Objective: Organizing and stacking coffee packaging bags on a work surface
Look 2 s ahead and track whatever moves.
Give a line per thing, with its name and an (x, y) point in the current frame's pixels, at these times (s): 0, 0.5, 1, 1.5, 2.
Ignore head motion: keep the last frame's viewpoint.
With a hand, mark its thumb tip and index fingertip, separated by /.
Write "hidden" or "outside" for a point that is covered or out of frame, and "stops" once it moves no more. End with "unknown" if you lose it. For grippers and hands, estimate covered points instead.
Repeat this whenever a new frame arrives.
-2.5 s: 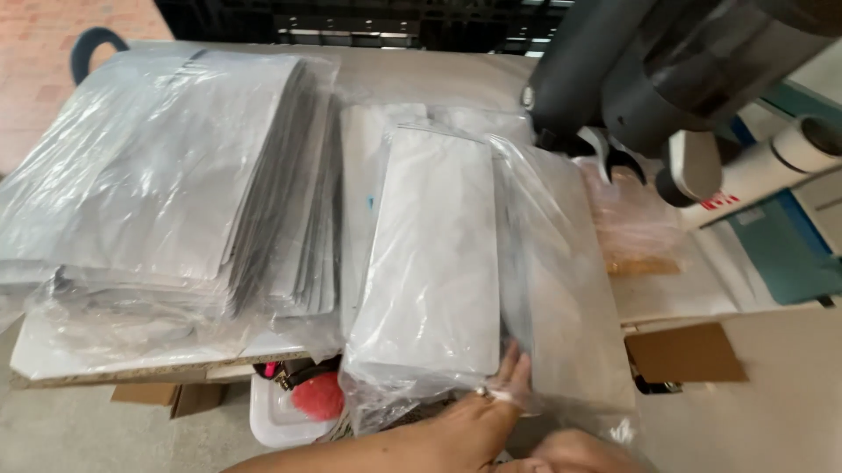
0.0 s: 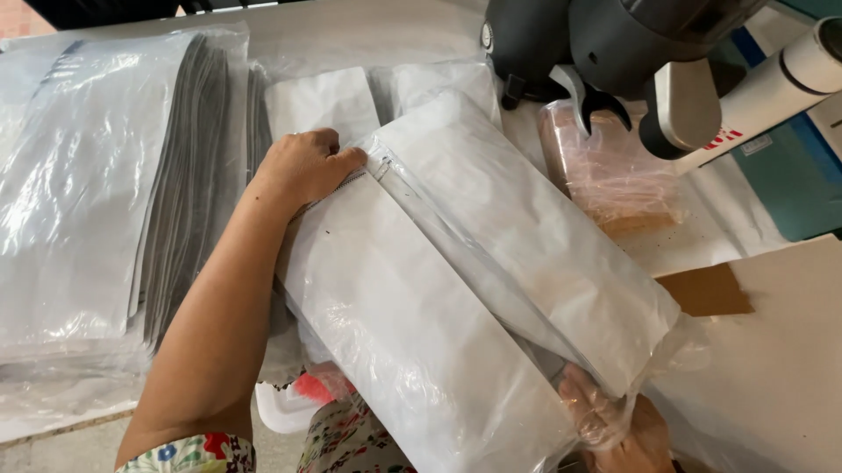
right hand: (577, 401)/(564, 389) (615, 429)/(612, 405) (561, 369)/(556, 348) (555, 361)/(585, 353) (554, 363)/(552, 342)

